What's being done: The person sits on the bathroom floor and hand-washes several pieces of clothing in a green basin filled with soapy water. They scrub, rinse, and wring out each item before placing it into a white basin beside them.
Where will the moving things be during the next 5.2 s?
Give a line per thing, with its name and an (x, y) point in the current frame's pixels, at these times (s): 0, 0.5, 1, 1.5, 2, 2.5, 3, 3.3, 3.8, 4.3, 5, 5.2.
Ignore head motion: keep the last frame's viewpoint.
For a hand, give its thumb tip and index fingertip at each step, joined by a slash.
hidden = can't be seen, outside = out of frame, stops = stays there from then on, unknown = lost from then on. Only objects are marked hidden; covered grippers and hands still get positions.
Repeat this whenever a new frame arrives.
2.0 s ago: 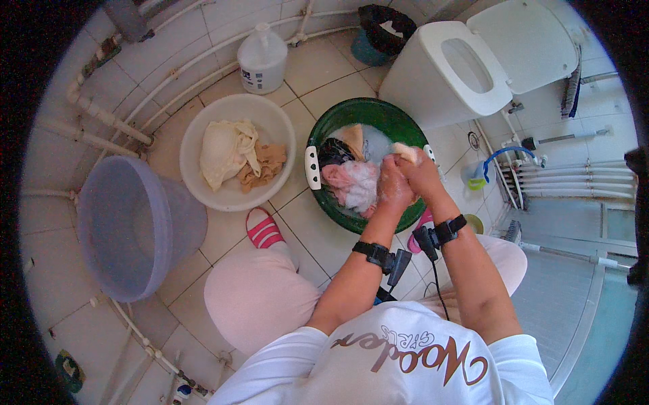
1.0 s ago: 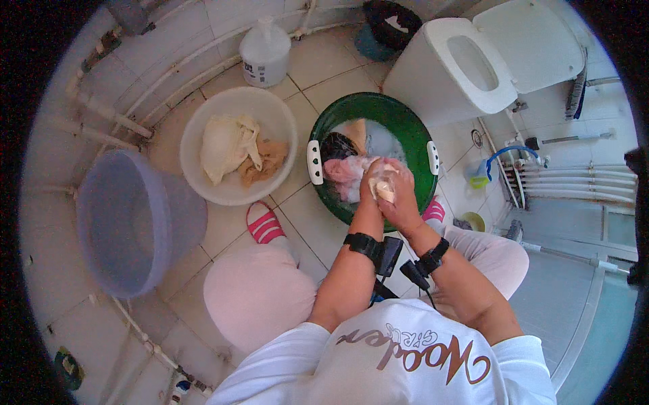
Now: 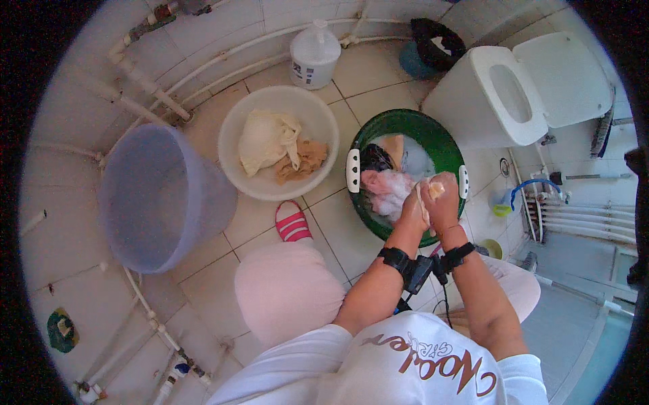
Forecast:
pale peach garment: (431, 194) (431, 189) (433, 182) (405, 127) (287, 135) stops
light blue garment: (416, 160) (416, 160) (416, 160) (416, 160) (416, 160) (416, 160) (423, 157) (425, 166) (426, 159) (418, 190) (410, 185) (402, 187)
pink garment: (387, 190) (387, 190) (387, 190) (393, 193) (393, 193) (393, 193) (391, 194) (391, 194) (414, 201) stops
left hand: (424, 185)/(434, 180) (420, 182)/(432, 177) (411, 166)/(425, 164) (392, 177)/(401, 179) (387, 185)/(392, 185) (381, 188)/(382, 185) (378, 191)/(379, 186) (378, 190)/(380, 184) (397, 177)/(407, 183) (403, 188)/(410, 188) (397, 177)/(392, 168) (388, 181)/(381, 175)
right hand: (420, 189)/(429, 185) (424, 183)/(429, 179) (451, 171)/(448, 168) (443, 109)/(426, 105) (432, 164)/(430, 161) (413, 169)/(425, 163) (420, 176)/(432, 162) (412, 195)/(421, 172) (420, 186)/(419, 182) (419, 197)/(419, 193) (413, 182)/(421, 172) (408, 165)/(415, 153)

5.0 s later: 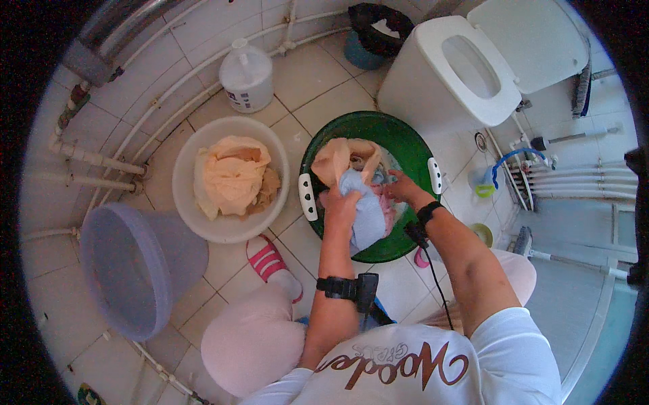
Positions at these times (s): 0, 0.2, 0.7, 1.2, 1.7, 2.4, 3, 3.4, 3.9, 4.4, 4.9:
light blue garment: (363, 210) (358, 211) (362, 206) (363, 211) (348, 188) (351, 209) (355, 208) (371, 189) (430, 177) (385, 167) (385, 167)
peach bra: (346, 160) (350, 161) (352, 164) (445, 145) (447, 181) (476, 203) (493, 200) (501, 202) (498, 200) (509, 207) (468, 176)
left hand: (356, 192)/(351, 181) (349, 196)/(342, 190) (335, 191)/(334, 198) (334, 179)/(314, 176) (376, 205)/(360, 192) (341, 191)/(327, 188) (354, 175)/(353, 172) (373, 153)/(366, 144) (438, 124)/(439, 110) (374, 157)/(374, 135) (359, 188)/(356, 178)
right hand: (380, 186)/(388, 172) (371, 170)/(377, 154) (380, 165)/(378, 161) (483, 130)/(472, 123) (493, 140)/(475, 136) (504, 168)/(490, 159) (510, 165)/(499, 156) (514, 167)/(504, 161) (513, 165)/(502, 158) (522, 171)/(512, 161) (526, 175)/(518, 162)

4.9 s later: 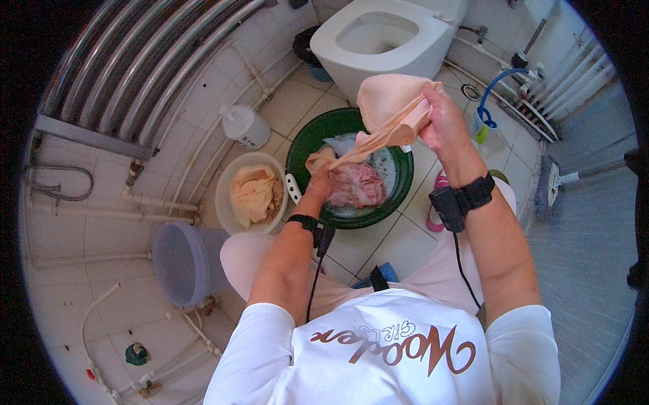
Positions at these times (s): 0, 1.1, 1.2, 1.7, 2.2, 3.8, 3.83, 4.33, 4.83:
peach bra: (385, 119) (363, 146) (357, 151) (327, 161) (345, 168) (333, 166) (333, 167) (335, 166) (346, 163)
left hand: (335, 171)/(332, 165) (332, 154)/(331, 149) (331, 154)/(340, 153) (320, 154)/(329, 147) (335, 154)/(339, 151) (340, 156)/(347, 154) (338, 157)/(345, 154) (342, 156)/(351, 153) (344, 152)/(351, 148)
right hand: (424, 83)/(413, 79) (377, 122)/(369, 112) (369, 131)/(359, 121) (324, 177)/(325, 165) (335, 148)/(343, 151) (336, 156)/(343, 152) (334, 160)/(341, 155) (333, 158)/(341, 155) (342, 147)/(350, 151)

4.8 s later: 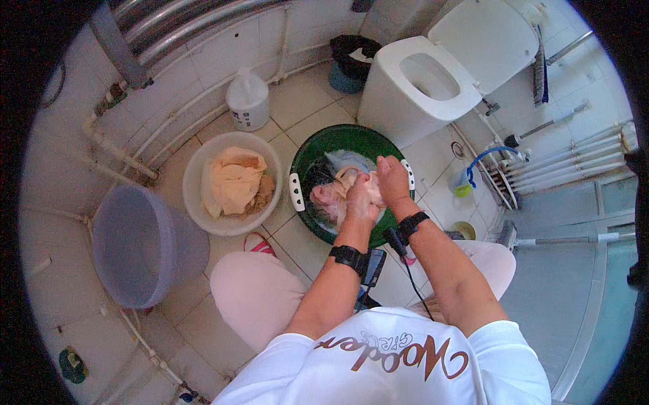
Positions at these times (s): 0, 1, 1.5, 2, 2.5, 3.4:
peach bra: (364, 184) (345, 182) (346, 185) (363, 181) (367, 176) (367, 187)
left hand: (362, 172)/(369, 171) (364, 171)/(378, 160) (360, 173)/(373, 163) (363, 173)/(376, 162) (356, 167)/(378, 160) (369, 173)/(379, 173)
right hand: (372, 169)/(376, 175) (362, 180)/(362, 166) (363, 182)/(361, 164) (373, 167)/(373, 149) (371, 159)/(378, 143) (368, 178)/(374, 169)

